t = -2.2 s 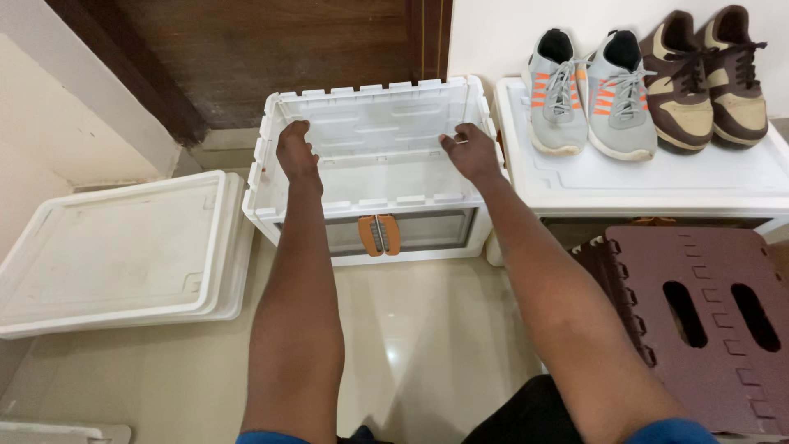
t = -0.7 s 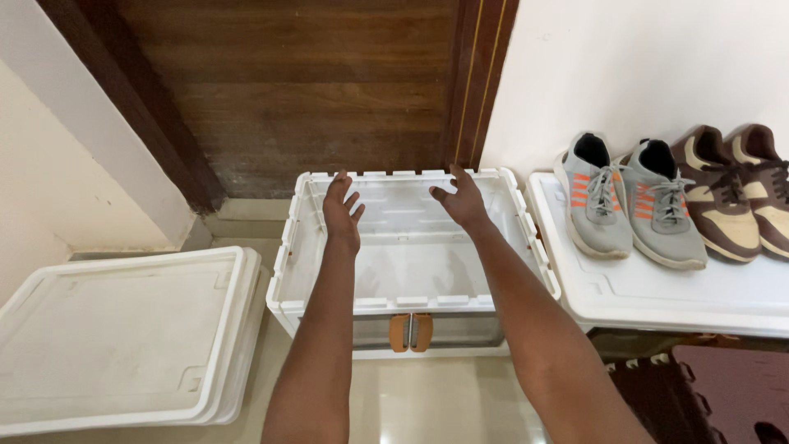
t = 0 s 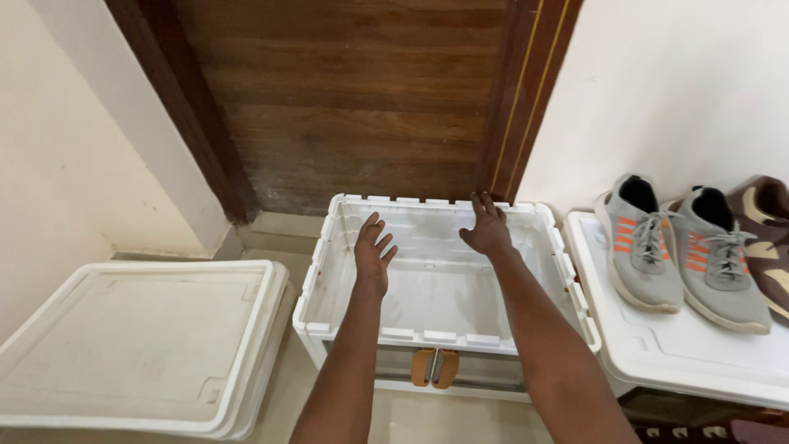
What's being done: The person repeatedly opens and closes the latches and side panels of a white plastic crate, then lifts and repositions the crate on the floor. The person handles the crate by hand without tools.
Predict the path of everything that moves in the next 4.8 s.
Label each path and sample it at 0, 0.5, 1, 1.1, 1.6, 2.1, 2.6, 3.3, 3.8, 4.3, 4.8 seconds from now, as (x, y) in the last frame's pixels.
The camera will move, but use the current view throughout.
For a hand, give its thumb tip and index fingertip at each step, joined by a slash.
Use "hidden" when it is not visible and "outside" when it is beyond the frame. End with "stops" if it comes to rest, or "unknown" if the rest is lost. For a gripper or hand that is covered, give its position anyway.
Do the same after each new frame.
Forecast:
white folding plastic crate with orange handles: (441, 294) (444, 301) (443, 307) (443, 309) (441, 307) (440, 306) (440, 311) (440, 312) (446, 322) (444, 332) (447, 333)
left hand: (377, 227)/(376, 214) (362, 243)/(369, 239) (374, 244)/(388, 259) (375, 245)/(387, 262) (371, 269)/(378, 274) (368, 277)/(374, 282) (369, 279)/(375, 284) (376, 274)/(383, 278) (381, 267)/(384, 270) (342, 272)/(328, 266) (316, 283)/(307, 284)
right hand: (461, 231)/(475, 193) (475, 241)/(478, 209) (497, 263)/(501, 248) (512, 262)/(521, 257) (527, 277)/(526, 280) (528, 284)/(524, 287) (519, 295)/(517, 300) (518, 294)/(514, 299) (472, 283)/(466, 272) (452, 343)/(439, 331) (464, 346)/(449, 331)

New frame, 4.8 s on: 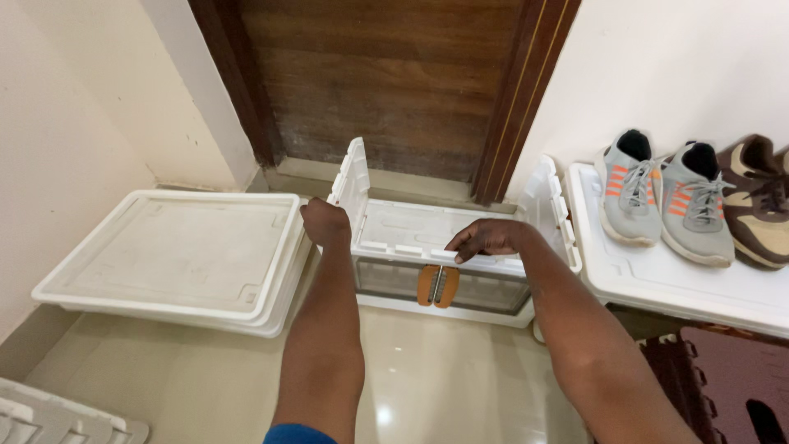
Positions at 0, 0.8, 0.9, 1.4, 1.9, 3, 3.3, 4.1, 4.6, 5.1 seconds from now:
left hand: (334, 208)/(326, 209) (343, 216)/(342, 205) (357, 216)/(360, 204) (377, 230)/(386, 204) (388, 238)/(387, 199) (407, 236)/(389, 206) (391, 211)/(383, 180) (367, 215)/(352, 206) (376, 223)/(360, 208) (377, 229)/(373, 215)
right hand: (459, 261)/(447, 253) (459, 237)/(457, 229) (464, 234)/(460, 227) (488, 233)/(490, 218) (488, 240)/(498, 212) (493, 236)/(503, 209) (532, 217)/(545, 190) (519, 230)/(528, 226) (511, 234)/(518, 226) (501, 239)/(514, 237)

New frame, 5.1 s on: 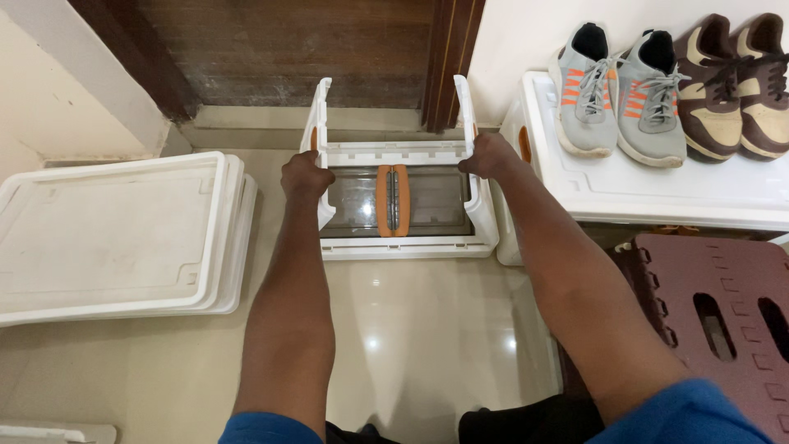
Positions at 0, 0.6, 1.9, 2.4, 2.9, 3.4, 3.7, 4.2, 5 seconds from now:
left hand: (327, 178)/(321, 162) (304, 163)/(296, 146) (298, 167)/(292, 160) (264, 169)/(262, 163) (266, 169)/(264, 159) (268, 169)/(265, 158) (277, 166)/(272, 156) (357, 187)/(349, 165) (390, 209)/(384, 181)
right hand: (462, 169)/(476, 165) (481, 155)/(492, 151) (466, 165)/(481, 156) (449, 148)/(453, 125) (398, 219)/(400, 204) (409, 204)/(409, 193) (431, 154)/(426, 140) (441, 167)/(460, 146) (418, 209)/(425, 187)

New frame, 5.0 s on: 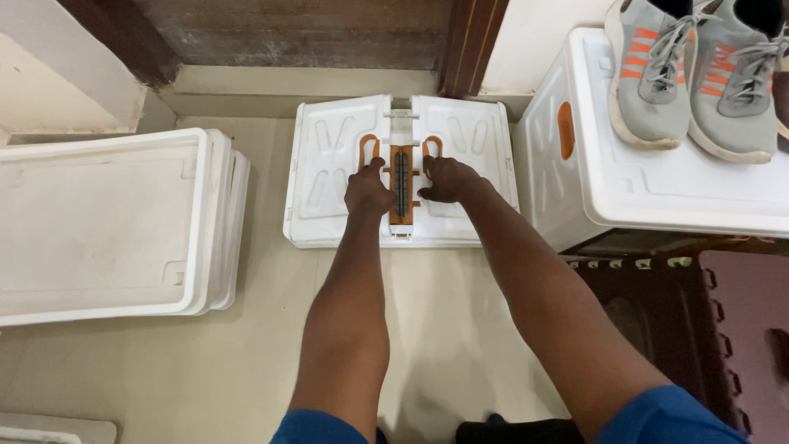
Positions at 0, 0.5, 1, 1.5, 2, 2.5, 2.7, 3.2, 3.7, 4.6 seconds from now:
left hand: (390, 197)/(383, 163) (393, 204)/(385, 171) (396, 236)/(390, 183) (376, 242)/(395, 188) (388, 241)/(403, 183) (419, 214)/(398, 166) (399, 210)/(377, 163) (388, 219)/(368, 156) (378, 224)/(361, 153) (386, 201)/(361, 148)
right hand: (422, 197)/(430, 170) (417, 194)/(425, 167) (429, 241)/(420, 175) (434, 246)/(423, 176) (429, 236)/(428, 173) (445, 216)/(451, 172) (451, 212)/(456, 166) (448, 207)/(452, 155) (456, 210)/(455, 153) (461, 167)/(491, 99)

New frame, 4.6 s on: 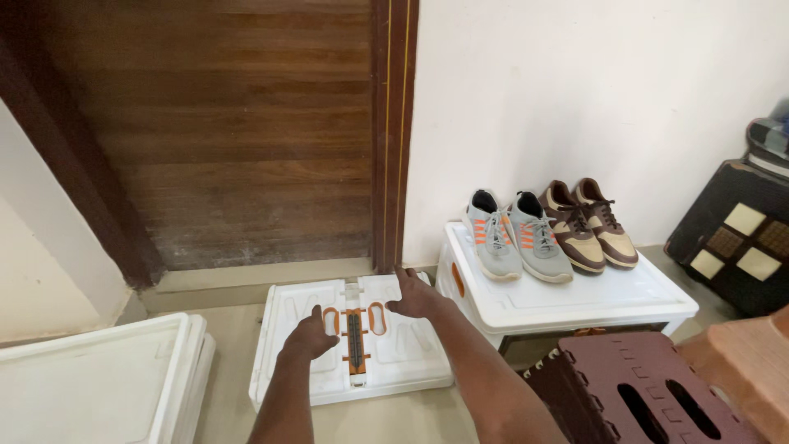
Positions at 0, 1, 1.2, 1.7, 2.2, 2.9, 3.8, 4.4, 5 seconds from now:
left hand: (337, 344)/(317, 307) (331, 361)/(322, 348) (327, 346)/(334, 338) (334, 387)/(337, 351) (348, 372)/(349, 336) (356, 363)/(352, 345) (353, 380)/(350, 342) (352, 388)/(356, 354) (350, 392)/(357, 358)
right hand: (390, 309)/(402, 264) (379, 338)/(376, 296) (378, 344)/(370, 299) (385, 364)/(367, 328) (375, 365)/(355, 334) (363, 362)/(355, 345) (358, 366)/(355, 350) (360, 365)/(355, 359) (363, 367)/(362, 358)

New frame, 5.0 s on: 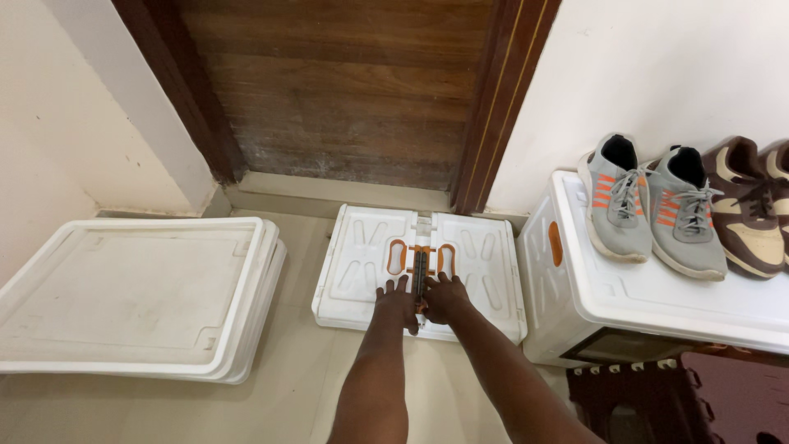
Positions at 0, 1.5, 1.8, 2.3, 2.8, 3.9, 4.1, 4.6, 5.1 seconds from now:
left hand: (410, 336)/(420, 301) (417, 309)/(414, 286) (416, 305)/(413, 284) (407, 299)/(404, 279) (394, 284)/(396, 263) (345, 253)/(348, 234) (335, 249)/(344, 232) (323, 249)/(332, 229) (321, 247)/(332, 228)
right hand: (426, 314)/(426, 302) (423, 312)/(422, 287) (422, 310)/(425, 281) (438, 299)/(435, 277) (454, 292)/(454, 268) (498, 260)/(503, 244) (505, 260)/(507, 241) (527, 258)/(532, 242) (544, 261)/(546, 246)

